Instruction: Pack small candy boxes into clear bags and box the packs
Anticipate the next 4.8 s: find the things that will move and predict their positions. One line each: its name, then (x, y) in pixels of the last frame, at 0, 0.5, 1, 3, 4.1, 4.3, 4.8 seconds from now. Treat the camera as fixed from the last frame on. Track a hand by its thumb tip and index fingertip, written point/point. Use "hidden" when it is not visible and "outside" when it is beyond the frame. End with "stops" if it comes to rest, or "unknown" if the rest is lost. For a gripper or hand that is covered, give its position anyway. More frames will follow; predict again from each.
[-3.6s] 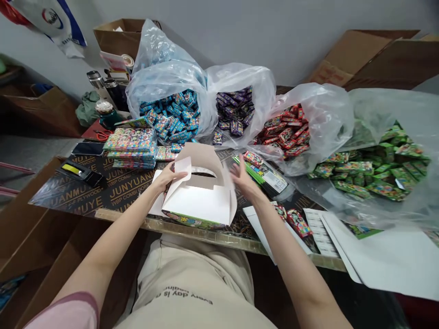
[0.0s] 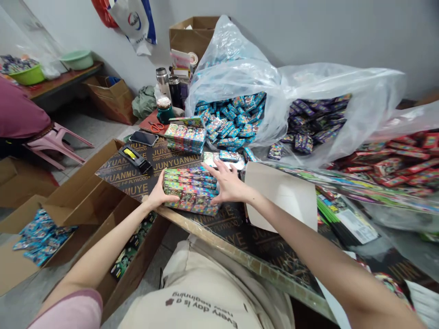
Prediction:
stack of bagged candy packs: (191, 190) (195, 189) (229, 204) (276, 205) stops
stack of bagged candy packs: (185, 138) (185, 138) (185, 138) (184, 153) (197, 187) (198, 189) (191, 187)
left hand: (180, 197)/(167, 169) (188, 212)/(179, 169) unknown
right hand: (208, 204)/(203, 165) (206, 213)/(197, 175) (243, 239)/(235, 175) unknown

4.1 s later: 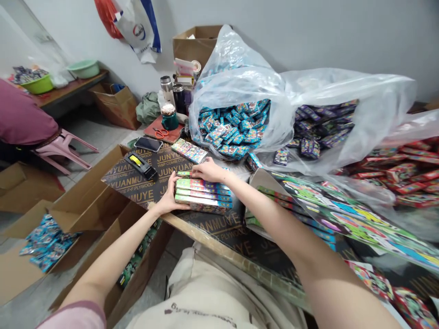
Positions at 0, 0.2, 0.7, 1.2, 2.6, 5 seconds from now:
green printed cardboard display box: (302, 215) (302, 215) (302, 215) (302, 215) (302, 215) (288, 238)
stack of bagged candy packs: (202, 193) (203, 195) (199, 194) (324, 195) (290, 211) (296, 229)
left hand: (190, 208)/(182, 179) (191, 211)/(179, 175) (188, 209)/(184, 169) (274, 233)/(289, 207) (268, 217)/(269, 187) (284, 165)/(284, 173)
right hand: (194, 175)/(195, 177) (195, 188)/(194, 179) (201, 216)/(196, 177) (323, 228)/(368, 176) (284, 223)/(288, 192) outside/(363, 269)

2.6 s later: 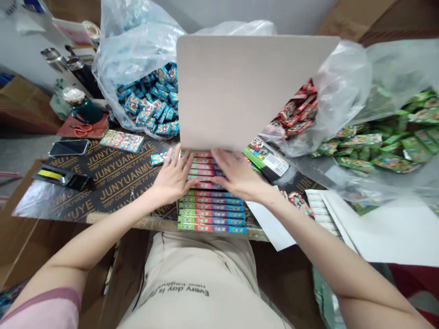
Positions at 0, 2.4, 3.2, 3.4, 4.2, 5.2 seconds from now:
green printed cardboard display box: (213, 187) (211, 197) (211, 190) (212, 188) (206, 184) (205, 204)
stack of bagged candy packs: (207, 172) (210, 185) hidden hidden hidden hidden
left hand: (197, 183)/(193, 157) (172, 134)/(194, 140) (187, 219)/(186, 192) (189, 215)/(190, 193) (184, 213)/(186, 194) (177, 228)/(157, 196)
right hand: (208, 183)/(207, 155) (306, 188)/(258, 195) (235, 224)/(242, 230) (235, 226)/(243, 232) (226, 217)/(235, 222) (217, 236)/(233, 193)

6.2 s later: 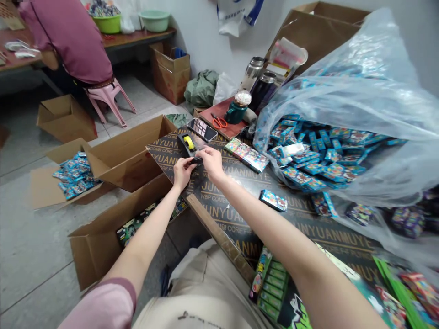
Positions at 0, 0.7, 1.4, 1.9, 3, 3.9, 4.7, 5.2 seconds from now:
green printed cardboard display box: (302, 297) (302, 297) (316, 300) (317, 305) (307, 289) (178, 260) (151, 217) (156, 206)
piece of clear tape: (195, 156) (217, 169) outside outside hidden hidden hidden hidden
left hand: (195, 164)/(194, 159) (193, 168)/(194, 158) outside outside outside/(315, 327) (148, 246)/(162, 235) (146, 220)/(130, 221) unknown
right hand: (197, 154)/(194, 159) (224, 169)/(222, 169) outside outside outside (222, 326)/(230, 247) (206, 226)/(197, 207) (209, 226)/(197, 207)

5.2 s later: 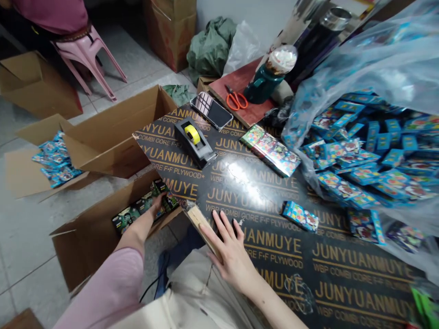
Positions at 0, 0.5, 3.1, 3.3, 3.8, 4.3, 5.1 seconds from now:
green printed cardboard display box: (151, 208) (156, 196) hidden hidden hidden hidden hidden
right hand: (215, 246)/(201, 224) (215, 245)/(201, 224) outside unknown

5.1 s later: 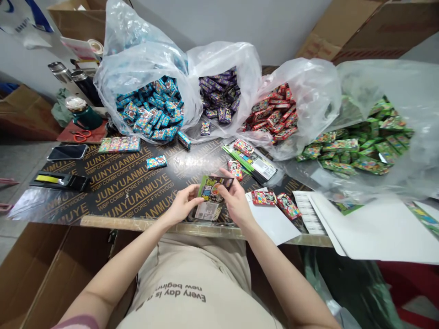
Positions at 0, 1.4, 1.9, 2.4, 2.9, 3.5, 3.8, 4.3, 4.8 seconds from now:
clear bag with printed header: (211, 197) (210, 204) (156, 191) (135, 198) (135, 196) (151, 192) (151, 188) (158, 191) (158, 196)
small blue candy box: (156, 162) (156, 162) (156, 162) (163, 165) (184, 180) (183, 189) (186, 188) (187, 189) (190, 184)
left hand: (208, 198)/(208, 187) (204, 197)/(208, 199) (129, 185)/(127, 185) (153, 212)/(162, 188) (160, 202)/(159, 177) (172, 201)/(167, 170) (172, 196)/(164, 162) (177, 202)/(176, 169) (181, 206)/(182, 174)
right hand: (215, 188)/(216, 176) (220, 195)/(215, 187) (177, 161)/(182, 147) (165, 175)/(160, 155) (183, 194)/(186, 163) (184, 202)/(179, 174) (188, 201)/(185, 172) (191, 198)/(181, 177) (191, 195)/(186, 176)

